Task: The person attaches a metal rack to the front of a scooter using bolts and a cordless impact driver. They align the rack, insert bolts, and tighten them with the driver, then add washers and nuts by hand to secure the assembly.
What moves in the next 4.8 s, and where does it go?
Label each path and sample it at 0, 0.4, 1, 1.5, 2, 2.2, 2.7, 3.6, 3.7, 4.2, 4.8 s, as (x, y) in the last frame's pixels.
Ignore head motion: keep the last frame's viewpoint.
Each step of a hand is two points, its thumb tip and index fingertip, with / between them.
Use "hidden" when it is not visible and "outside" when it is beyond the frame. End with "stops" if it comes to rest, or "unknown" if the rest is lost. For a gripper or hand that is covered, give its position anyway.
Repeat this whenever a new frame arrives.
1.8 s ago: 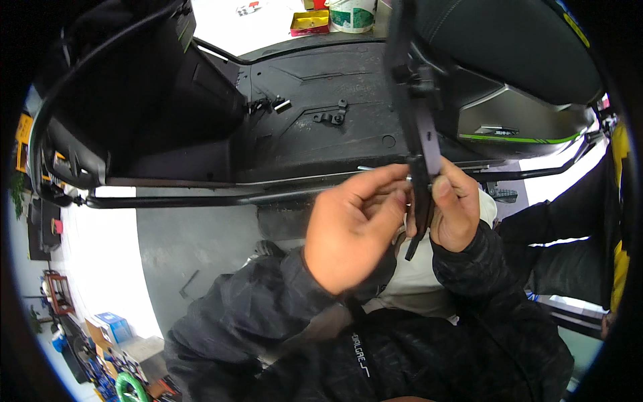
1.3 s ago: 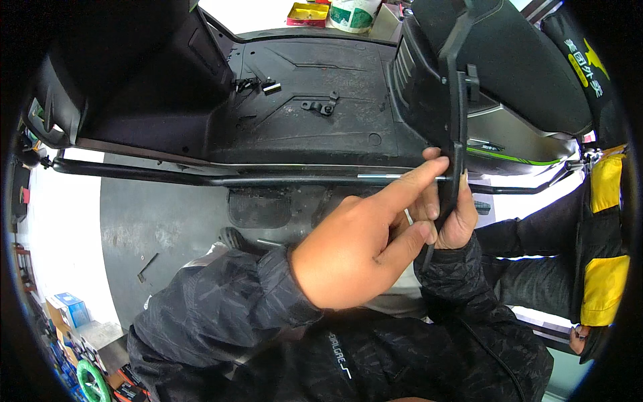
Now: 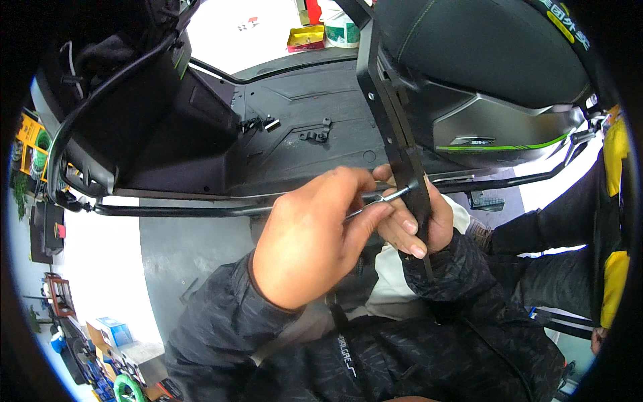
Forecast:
black metal rack bracket: (384, 106) (383, 113) (383, 100) (386, 102) (385, 98) (392, 96) (418, 96) (422, 94) (417, 96) (396, 120) (396, 133)
long silver bolt: (387, 199) (409, 196) (370, 201) (377, 197) (375, 193) (375, 189) (385, 180) (412, 181) (428, 184) (405, 205) (394, 225)
silver spacer sleeve: (271, 125) (271, 125) (271, 125) (272, 123) (273, 122) (283, 131) (341, 188) (402, 183) (414, 186) hidden hidden
left hand: (374, 214)/(369, 185) (403, 209)/(410, 191) (269, 126)/(267, 119) (271, 131)/(274, 123) (267, 131)/(272, 120) (283, 137)/(292, 118) (329, 200)/(352, 175) (408, 194)/(404, 177) (404, 201)/(400, 184) (396, 217)/(392, 204) (424, 249)/(388, 217)
right hand: (426, 170)/(374, 171) (430, 176)/(371, 181) (428, 173)/(380, 172) (437, 175)/(385, 173) (429, 169)/(386, 168) (433, 167)/(388, 164) (445, 163)/(400, 155) (447, 171)/(399, 153) (445, 177)/(397, 156) (430, 191)/(387, 163) (424, 216)/(384, 196)

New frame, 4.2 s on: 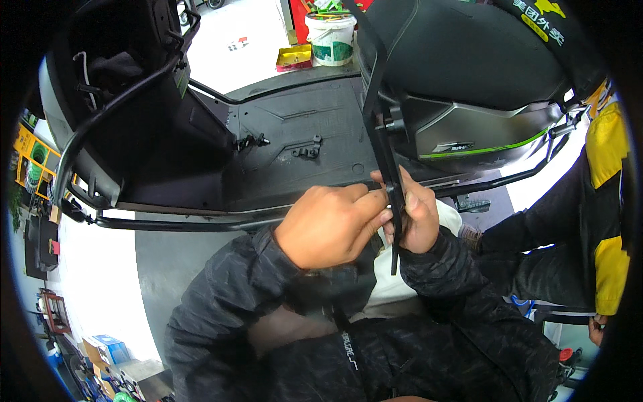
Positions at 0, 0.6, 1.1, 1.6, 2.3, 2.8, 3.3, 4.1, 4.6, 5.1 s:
black metal rack bracket: (380, 133) (380, 144) (318, 153) (273, 173) (189, 233) (139, 236) (162, 207) (194, 179) (199, 173) (253, 351)
long silver bolt: (392, 208) (383, 225) (374, 241) (339, 246) (282, 293) (218, 267) (228, 242) (259, 227) hidden hidden
cordless impact driver: (338, 274) (338, 274) (338, 274) (338, 274) (336, 274) (344, 274) (421, 253) (413, 236) (433, 213) (434, 228)
left hand: (384, 218)/(380, 207) (412, 246)/(377, 220) (375, 249)/(363, 229) (341, 254)/(334, 238) (288, 300)/(280, 285) (228, 273)/(219, 265) (238, 249)/(225, 243) (270, 239)/(245, 234) (281, 213)/(260, 206) (286, 308)/(303, 326)
right hand: (413, 193)/(374, 172) (409, 216)/(372, 201) (386, 225)/(351, 192) (363, 179)/(352, 181) (336, 283)/(331, 265) (346, 280)/(343, 267) (405, 250)/(402, 241) (409, 247)/(402, 220) (419, 222)/(409, 216) (393, 235)/(397, 235)

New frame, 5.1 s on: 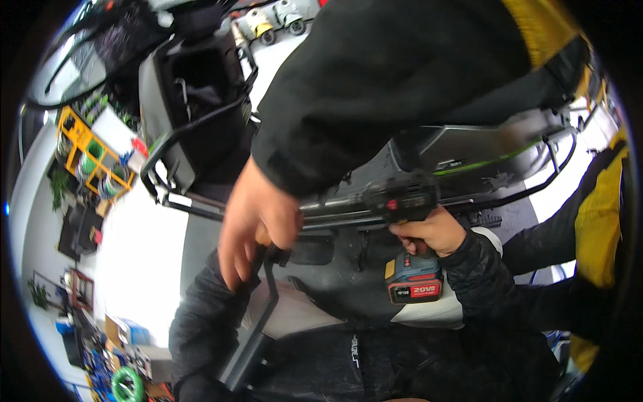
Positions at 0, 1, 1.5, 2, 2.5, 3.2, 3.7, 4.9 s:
black metal rack bracket: (269, 301) (281, 109) (278, 25) (261, 21) (249, 28) (228, 29) (229, 26) (253, 33)
long silver bolt: hidden hidden (291, 68) (272, 48) (242, 59) (252, 65) (242, 63) (254, 71)
cordless impact driver: (410, 209) (408, 174) (366, 91) (335, 51) (338, 56) (355, 91) (347, 75) (316, 67)
left hand: (303, 274)/(312, 285) (298, 172)/(279, 164) (273, 79)/(283, 66) (262, 57)/(261, 44) (266, 63)/(257, 57) (254, 70)/(244, 64) (260, 73)/(247, 61) (246, 97)/(257, 95)
right hand: (394, 229)/(399, 230) (405, 181)/(408, 186) (388, 115)/(380, 116) (360, 84)/(353, 90) (350, 91)/(345, 95) (344, 103)/(339, 106) (339, 99)/(336, 103) (347, 94)/(342, 98)

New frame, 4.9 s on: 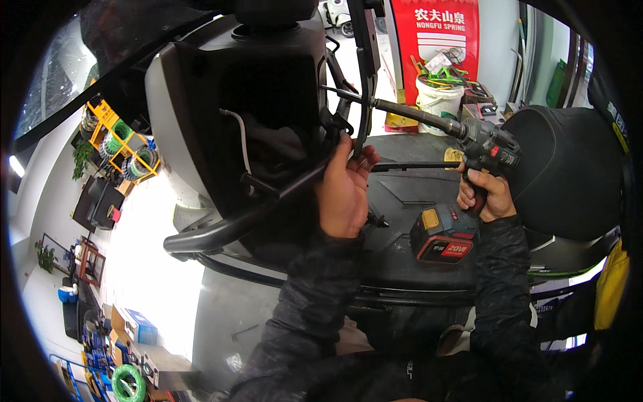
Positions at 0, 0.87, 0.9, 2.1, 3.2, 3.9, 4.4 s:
black metal rack bracket: (364, 40) (374, 40) (375, 39) (361, 24) (362, 24) (370, 27) (373, 40)
long silver bolt: (347, 94) (345, 97) (345, 96) (334, 101) stops
silver spacer sleeve: (350, 95) (347, 98) (347, 96) (336, 101) stops
cordless impact driver: (485, 156) (477, 164) (476, 162) (452, 165) (458, 166) (464, 166) (464, 164)
left hand: (341, 139)/(354, 137) (345, 132)/(355, 126) (345, 132)/(356, 125) (348, 116)/(372, 108) (351, 103)/(369, 96) (357, 114)/(375, 103) (346, 141)/(345, 151)
right hand: (472, 170)/(460, 168) (459, 174)/(450, 172) (458, 174)/(450, 173) (442, 176)/(431, 178) (445, 177)/(433, 178) stops

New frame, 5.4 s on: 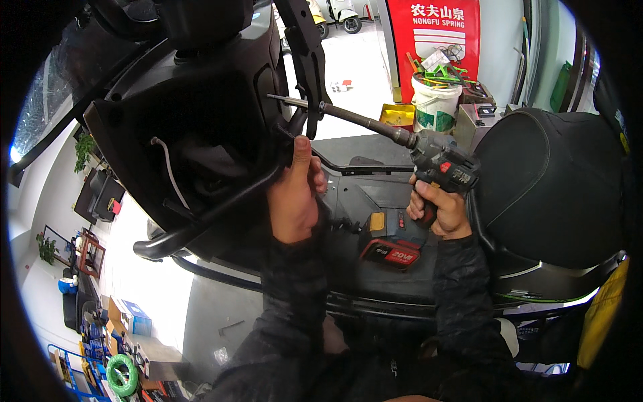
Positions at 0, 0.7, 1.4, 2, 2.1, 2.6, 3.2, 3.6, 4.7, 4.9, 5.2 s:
long silver bolt: (293, 102) (291, 98) (294, 98) (291, 98) (292, 98) (290, 98) (289, 97) (292, 98) (308, 93) stops
cordless impact driver: (442, 171) (450, 152) (453, 151) (452, 150) (452, 150) (450, 148) (447, 145) (444, 150) (460, 132) (458, 139) (453, 142)
left hand: (300, 138)/(310, 155) (298, 139)/(309, 158) (301, 138)/(309, 157) (300, 139)/(308, 159) (300, 139)/(307, 155) (299, 138)/(308, 161) (298, 137)/(309, 163) (297, 141)/(315, 167) (262, 178)/(279, 165) stops
right hand: (420, 183)/(411, 180) (428, 168)/(420, 167) (430, 167)/(425, 168) (428, 167)/(424, 168) (428, 167)/(424, 168) (426, 167)/(422, 167) (423, 164)/(417, 164) (418, 168)/(415, 165) (435, 152)/(439, 150) (431, 156)/(435, 156) (427, 159)/(431, 163)

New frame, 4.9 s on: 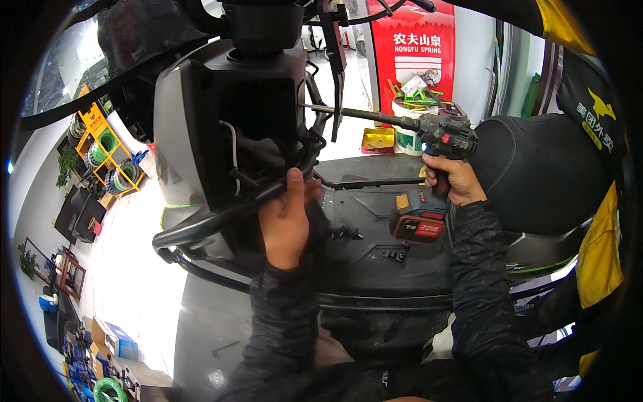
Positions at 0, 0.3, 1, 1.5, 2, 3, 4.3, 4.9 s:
cordless impact driver: (444, 143) (440, 146) (439, 146) (438, 147) (436, 146) (434, 146) (430, 145) (425, 149)
right hand: (424, 158)/(426, 158) (421, 161)/(423, 164) (418, 161)/(420, 163) (416, 160)/(420, 165) (415, 161)/(417, 163) (413, 160)/(416, 165) (410, 160)/(412, 165) (406, 163)/(406, 166)

